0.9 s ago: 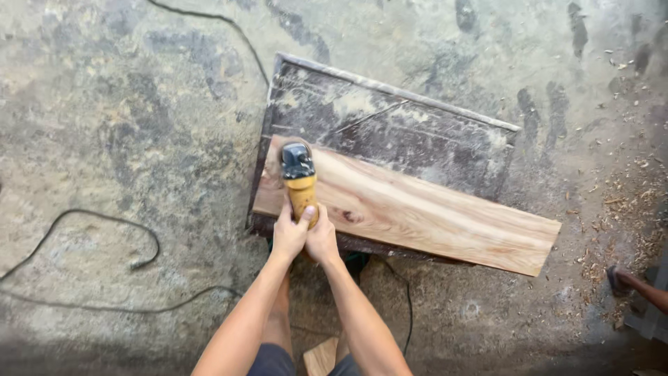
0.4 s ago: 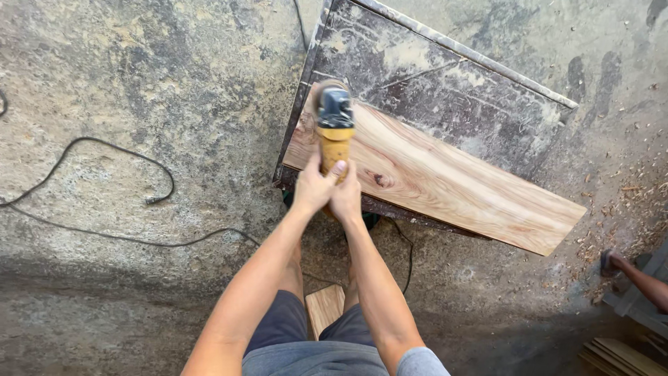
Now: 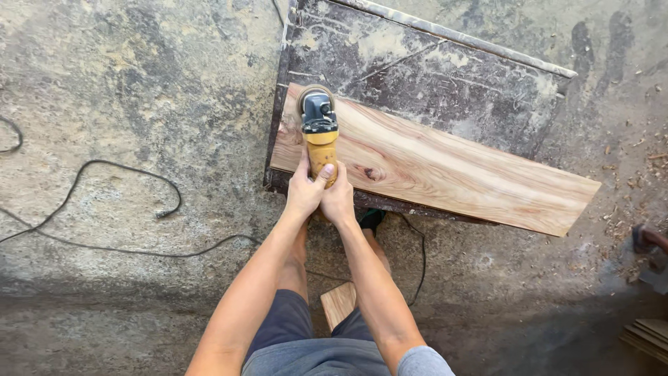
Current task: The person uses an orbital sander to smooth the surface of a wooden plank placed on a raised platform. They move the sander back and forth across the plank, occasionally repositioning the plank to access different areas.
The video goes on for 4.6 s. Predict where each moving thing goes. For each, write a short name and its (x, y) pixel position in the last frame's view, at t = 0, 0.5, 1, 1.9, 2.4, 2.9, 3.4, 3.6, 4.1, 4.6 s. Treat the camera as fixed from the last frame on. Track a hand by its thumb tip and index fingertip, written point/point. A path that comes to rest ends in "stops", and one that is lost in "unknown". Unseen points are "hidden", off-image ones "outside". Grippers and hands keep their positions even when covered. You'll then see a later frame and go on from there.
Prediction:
yellow and black power sander: (320, 135) (439, 180) (586, 221) (639, 247) (562, 243) (378, 210) (396, 216) (408, 221) (428, 210) (380, 224)
left hand: (331, 165)/(308, 143) (431, 207)/(406, 181) (557, 243)/(531, 211) (601, 264)/(579, 231) (530, 261)/(508, 228) (379, 232)/(354, 206) (394, 240)/(371, 211) (404, 243)/(378, 215) (424, 235)/(400, 204) (382, 246)/(359, 221)
right hand: (313, 173)/(332, 159) (409, 210)/(418, 200) (528, 237)/(529, 232) (578, 256)/(573, 250) (506, 254)/(504, 247) (358, 238)/(371, 221) (376, 238)/(384, 228) (385, 243)/(391, 234) (403, 235)/(409, 227) (365, 250)/(378, 234)

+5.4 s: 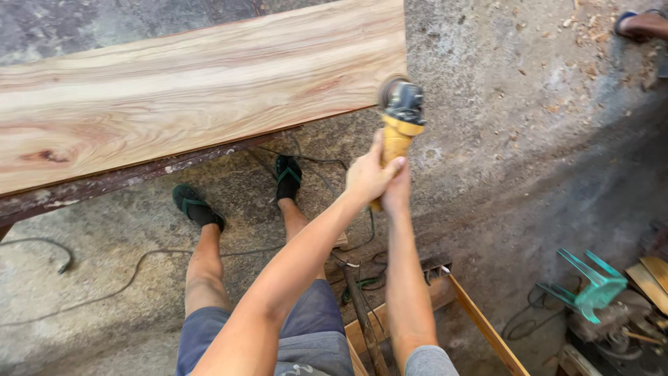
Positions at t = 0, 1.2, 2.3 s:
yellow and black power sander: (401, 124) (130, 239) outside
left hand: (404, 162)/(380, 129) (166, 302)/(183, 264) (125, 321)/(93, 312)
right hand: (388, 159)/(386, 152) (156, 281)/(165, 249) (270, 216)/(282, 187)

